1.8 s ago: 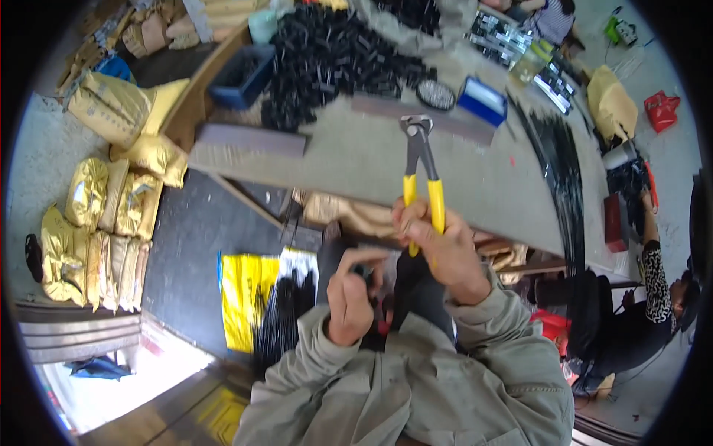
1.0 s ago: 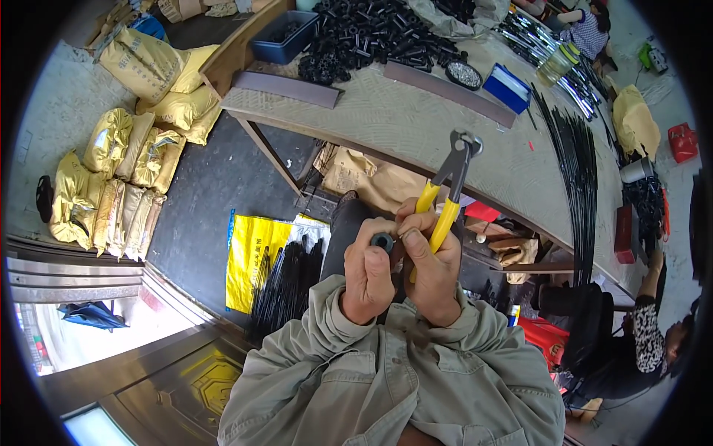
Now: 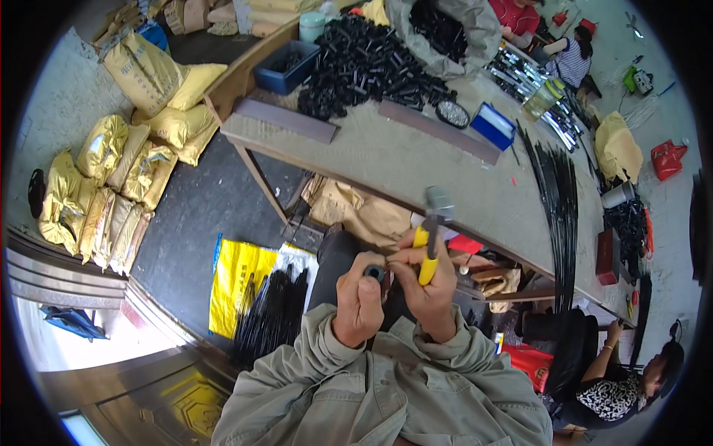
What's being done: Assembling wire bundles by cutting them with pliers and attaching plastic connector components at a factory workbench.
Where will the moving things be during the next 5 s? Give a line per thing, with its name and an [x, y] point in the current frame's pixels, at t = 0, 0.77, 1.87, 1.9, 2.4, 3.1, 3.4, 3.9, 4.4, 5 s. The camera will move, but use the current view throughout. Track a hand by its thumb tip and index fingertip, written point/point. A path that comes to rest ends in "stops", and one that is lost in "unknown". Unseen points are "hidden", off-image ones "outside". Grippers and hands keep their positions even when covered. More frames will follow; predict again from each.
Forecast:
yellow-handled cutting pliers: [431, 231] [417, 251] [405, 287] [403, 288] [411, 294] [401, 286] [400, 289] [433, 303] [456, 257] [488, 193]
black rod bundle with plastic connector: [374, 273] [369, 274] [342, 279] [338, 280] [368, 287] [357, 287] [362, 287] [370, 293] [297, 272] hidden
left hand: [370, 277]/[385, 266] [360, 274]/[380, 267] [329, 284]/[365, 275] [325, 284]/[361, 274] [359, 293]/[388, 271] [347, 296]/[373, 266] [361, 294]/[378, 267] [356, 295]/[389, 288] [245, 266]/[260, 232] [256, 263]/[250, 251]
right hand: [395, 261]/[402, 258] [379, 277]/[386, 267] [399, 286]/[404, 280] [413, 286]/[417, 280] [440, 292]/[434, 276] [453, 285]/[444, 260] [448, 294]/[442, 279] [462, 321]/[451, 311] [462, 263]/[458, 246] [525, 217]/[538, 200]

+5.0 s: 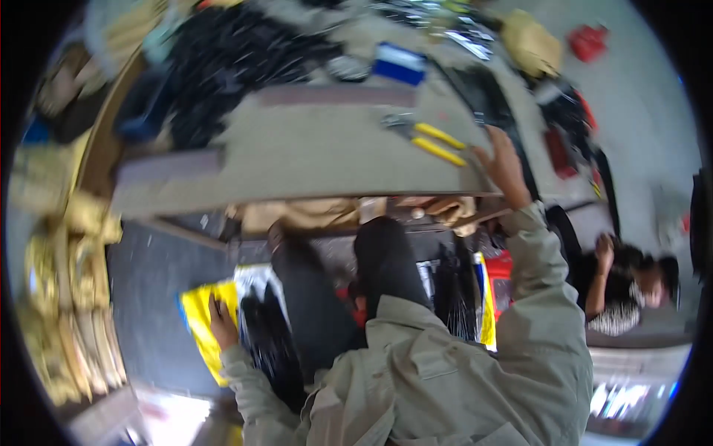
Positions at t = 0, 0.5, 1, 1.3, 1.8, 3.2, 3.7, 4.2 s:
bundle of thin black rods: hidden hidden [524, 130] [532, 95] [537, 60] [348, 127] [229, 201] [338, 143]
left hand: [221, 308]/[210, 298] [286, 284]/[270, 271] [320, 292]/[302, 274] [317, 290]/[301, 271] [319, 290]/[301, 274] [324, 80]/[344, 89] [172, 110]/[214, 82] [323, 122]/[333, 78]
right hand: [479, 149]/[489, 127] [506, 157]/[512, 152] [512, 139]/[514, 146] [528, 98]/[520, 108] [528, 61]/[519, 61] [375, 161]/[347, 155] [467, 62]/[429, 74] [392, 148]/[368, 141]

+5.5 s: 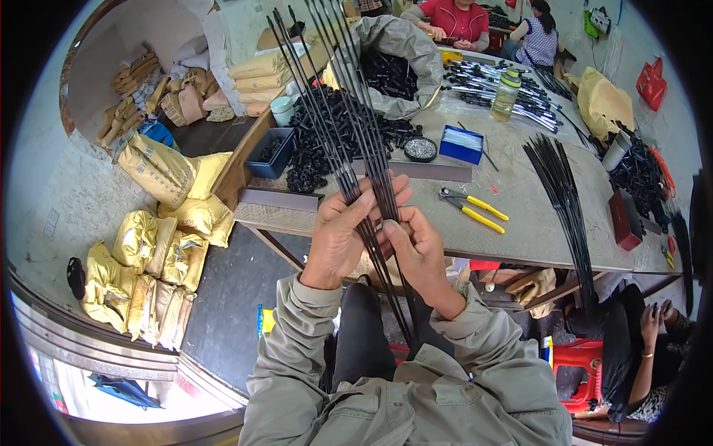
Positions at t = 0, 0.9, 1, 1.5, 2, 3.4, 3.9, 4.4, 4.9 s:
bundle of thin black rods: [368, 195] [333, 177] [330, 178] [370, 175] [392, 206] [388, 233] [396, 227] [397, 227] [392, 236]
single thin black rod: hidden [549, 186] [562, 191] [556, 229] stops
left hand: [371, 190]/[387, 172] [365, 197]/[362, 176] [365, 197]/[362, 175] [397, 210]/[397, 186] [397, 243]/[392, 217] [366, 225]/[373, 177] [397, 248]/[409, 214] [393, 239]/[409, 212] [389, 238]/[404, 212]
right hand: [388, 225]/[385, 221] [547, 120]/[543, 132] [568, 144]/[565, 155] [504, 261]/[505, 246] [415, 271]/[400, 271] [390, 285]/[380, 283] [424, 285]/[424, 279] [469, 144]/[469, 142] [437, 149]/[433, 146]

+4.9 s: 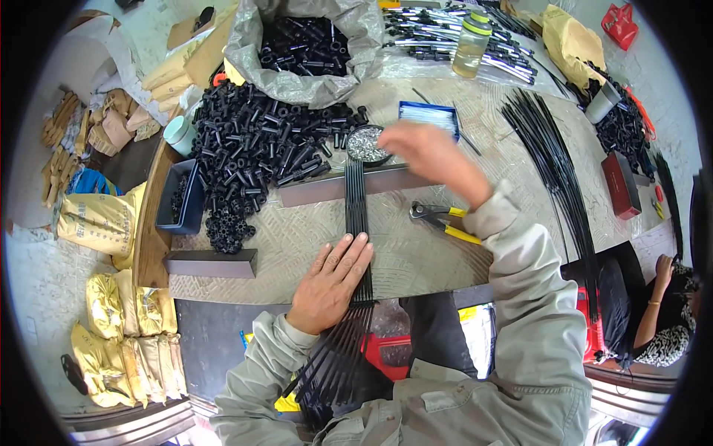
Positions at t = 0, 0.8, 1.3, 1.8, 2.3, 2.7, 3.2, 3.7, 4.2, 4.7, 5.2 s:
bundle of thin black rods: [359, 284] [358, 281] [358, 283] [359, 282] [360, 282] [359, 284] [361, 299] [360, 299] [361, 301] [362, 300] hidden
short silver wire: [374, 145] [369, 164] [369, 164] [361, 160] [377, 162] [381, 135] hidden hidden hidden hidden hidden
short silver wire: hidden hidden hidden hidden hidden hidden hidden hidden [414, 108] [360, 171] [354, 172]
left hand: [355, 285]/[367, 248] [349, 279]/[366, 248] [367, 300]/[363, 247] [372, 296]/[368, 246] [353, 282]/[368, 247] [349, 280]/[366, 245] [380, 318]/[372, 264] stops
right hand: [397, 143]/[390, 141] [398, 164]/[386, 162] [395, 164]/[384, 161] [382, 159]/[378, 159] [397, 155]/[393, 150] [401, 137]/[398, 133] [439, 112]/[438, 110] [430, 112]/[429, 108] [423, 110]/[422, 107] [395, 163]/[383, 164] [392, 164]/[382, 163]

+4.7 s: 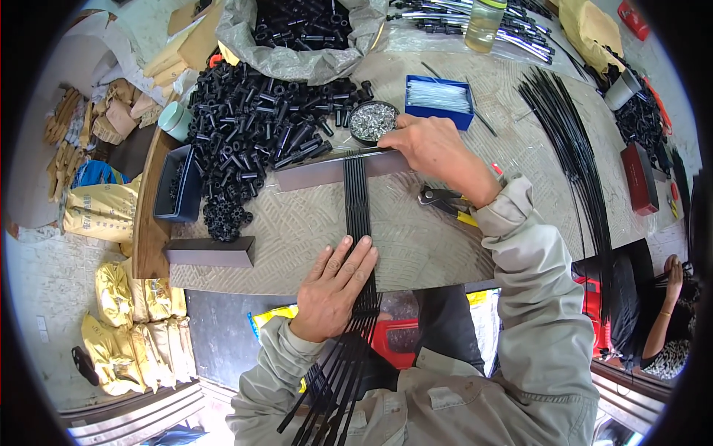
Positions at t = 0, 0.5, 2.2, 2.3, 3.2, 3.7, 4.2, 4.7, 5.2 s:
bundle of thin black rods: [363, 292] hidden [363, 273] [364, 272] [362, 267] [351, 346] [348, 351] [348, 347] [340, 350]
short silver wire: [362, 153] [355, 154] [344, 143] [344, 143] [347, 149] [335, 180] [335, 182] [331, 186] [325, 188]
short silver wire: hidden hidden [435, 82] [436, 84] [528, 99] [378, 358] [372, 348] [378, 373] [348, 344]
right hand: [400, 144]/[387, 145] [397, 144]/[385, 144] [433, 80]/[431, 76] [439, 83]/[439, 80] [544, 110]/[535, 93] [437, 344]/[409, 363] [419, 341]/[394, 357] [435, 348]/[391, 389] [388, 388]/[323, 408]

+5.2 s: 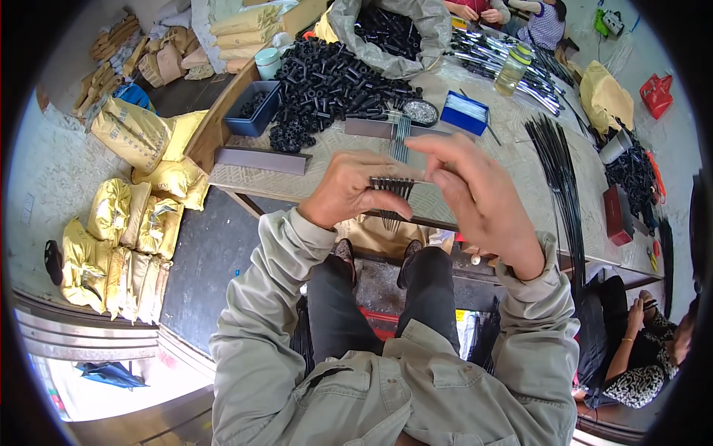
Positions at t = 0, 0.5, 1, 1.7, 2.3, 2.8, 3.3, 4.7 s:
bundle of thin black rods: [393, 187] [399, 206] [483, 332] [380, 262] [389, 307] [388, 273] [388, 289] [403, 326]
short silver wire: [397, 115] [400, 116] hidden hidden [366, 298] [382, 271] [396, 246] [393, 258]
short silver wire: [401, 181] hidden hidden hidden [371, 302] [385, 277] [398, 252] [414, 268]
left hand: [409, 218]/[419, 173] [410, 226]/[422, 183] [430, 283]/[433, 254] [386, 304]/[388, 293] [397, 312]/[413, 305] [396, 249]/[403, 260] [401, 254]/[409, 265] [393, 264]/[408, 266]
right hand: [435, 183]/[416, 142] [415, 205]/[397, 186] outside [385, 341]/[380, 335] [395, 341]/[382, 333] [380, 115]/[377, 112] [377, 103]/[372, 95] [415, 244]/[407, 235]

